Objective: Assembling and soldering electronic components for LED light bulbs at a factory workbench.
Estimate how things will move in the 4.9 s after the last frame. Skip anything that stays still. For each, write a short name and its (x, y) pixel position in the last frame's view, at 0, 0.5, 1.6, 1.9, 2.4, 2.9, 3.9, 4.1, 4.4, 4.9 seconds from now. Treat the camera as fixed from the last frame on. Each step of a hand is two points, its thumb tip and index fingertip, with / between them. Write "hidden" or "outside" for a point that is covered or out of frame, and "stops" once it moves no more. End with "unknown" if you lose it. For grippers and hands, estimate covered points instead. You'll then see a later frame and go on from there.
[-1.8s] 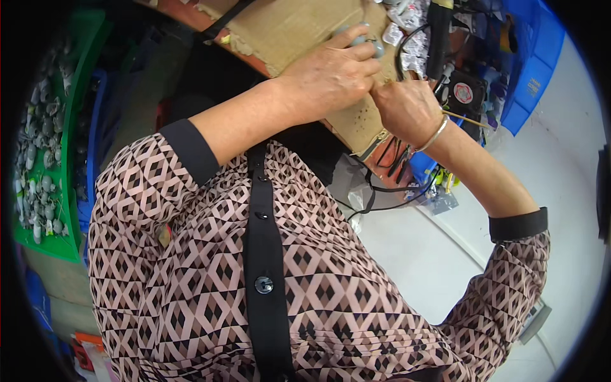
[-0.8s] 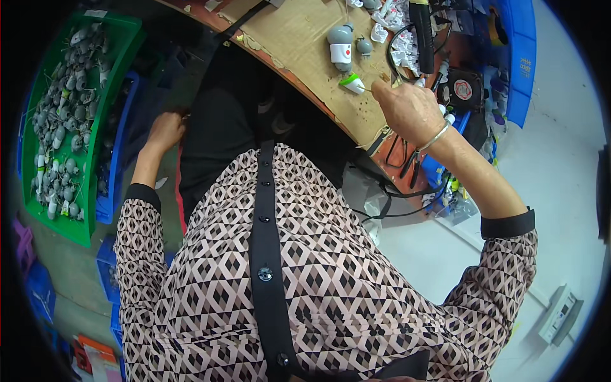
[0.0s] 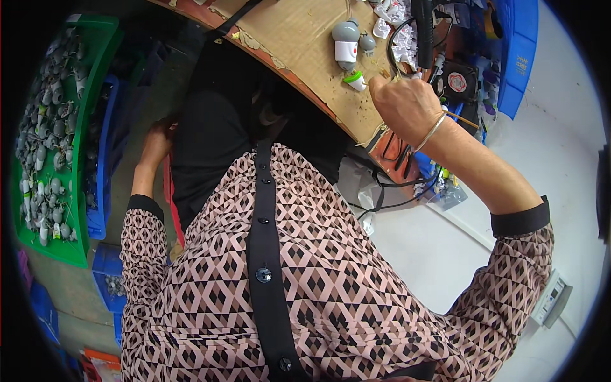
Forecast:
green and white bulb housing: (355, 81) (355, 81) (355, 81) (355, 81) (355, 81) (355, 81) (355, 81) (355, 81) (366, 66) (300, 28)
thin wooden stick: (458, 117) (453, 122) hidden hidden (414, 72) (572, 116) hidden hidden hidden hidden
left hand: (174, 129)/(180, 117) (172, 134)/(174, 122) (173, 137)/(174, 122) (172, 134)/(173, 121) (171, 122)/(176, 118) (158, 113)/(160, 107) (133, 140)/(133, 130) (126, 118)/(129, 108) (217, 36)/(231, 25) (282, 19)/(301, 4)
right hand: (390, 96)/(393, 96) (381, 102)/(376, 96) (366, 100)/(368, 106) (374, 98)/(375, 96) (392, 91)/(385, 82) (570, 127)/(565, 121) (557, 103)/(557, 100) (466, 95)/(471, 80) (359, 77)/(378, 63) (308, 45)/(324, 23)

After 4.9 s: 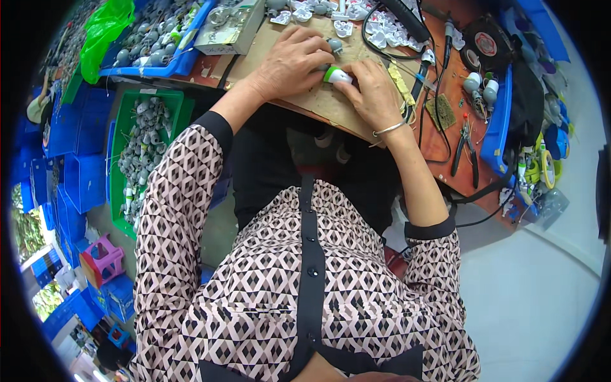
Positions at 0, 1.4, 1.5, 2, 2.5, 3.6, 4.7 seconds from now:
green and white bulb housing: (337, 76) (350, 77) (349, 76) (356, 75) (362, 64) (321, 53) (321, 53)
small white LED circuit board: hidden (370, 73) (364, 72) (367, 71) (372, 62) (327, 48) (327, 48)
left hand: (326, 71)/(334, 62) (352, 60)/(358, 53) (352, 59)/(356, 53) (361, 62)/(361, 56) (364, 53)/(365, 48) (311, 55)/(317, 41) (343, 69)/(354, 59)
right hand: (342, 86)/(350, 73) (356, 79)/(370, 62) (358, 80)/(371, 60) (361, 83)/(375, 62) (362, 75)/(384, 58) (427, 94)/(432, 86) unknown

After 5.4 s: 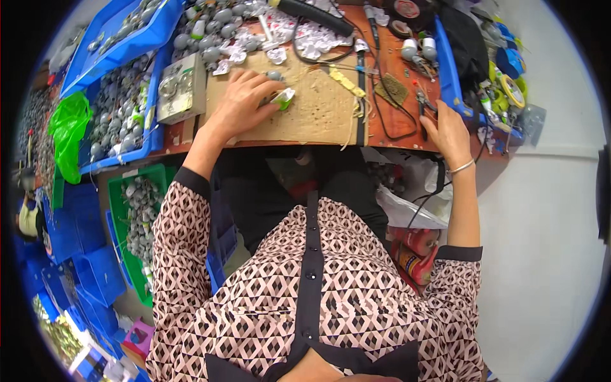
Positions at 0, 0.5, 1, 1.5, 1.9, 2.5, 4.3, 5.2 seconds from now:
black-handled cutting pliers: (425, 108) (433, 109) (371, 111) (307, 87) (292, 84) (285, 84) hidden hidden
left hand: (278, 103)/(285, 87) (278, 107)/(288, 88) (280, 105)/(289, 84) (282, 100)/(285, 80) (281, 101)/(282, 81) (286, 98)/(276, 90) stops
right hand: (429, 119)/(442, 104) (433, 124)/(447, 104) (376, 130)/(367, 98) (315, 91)/(318, 72) (309, 84)/(303, 70) (295, 83)/(304, 78) (294, 73)/(301, 65) (302, 70)/(308, 64)

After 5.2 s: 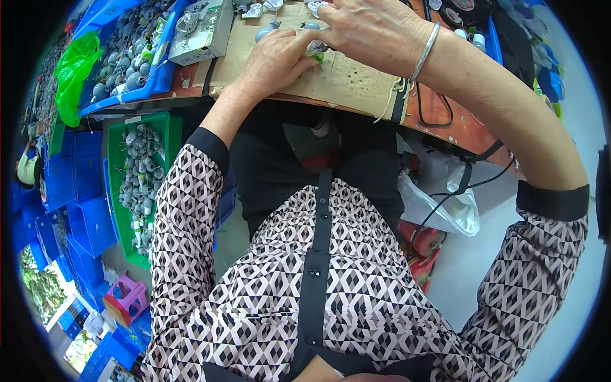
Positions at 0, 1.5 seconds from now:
small white LED circuit board: (318, 46) (346, 64)
left hand: (321, 61)/(305, 52) (301, 51)/(309, 20)
right hand: (348, 38)/(356, 32) (370, 81)/(370, 51)

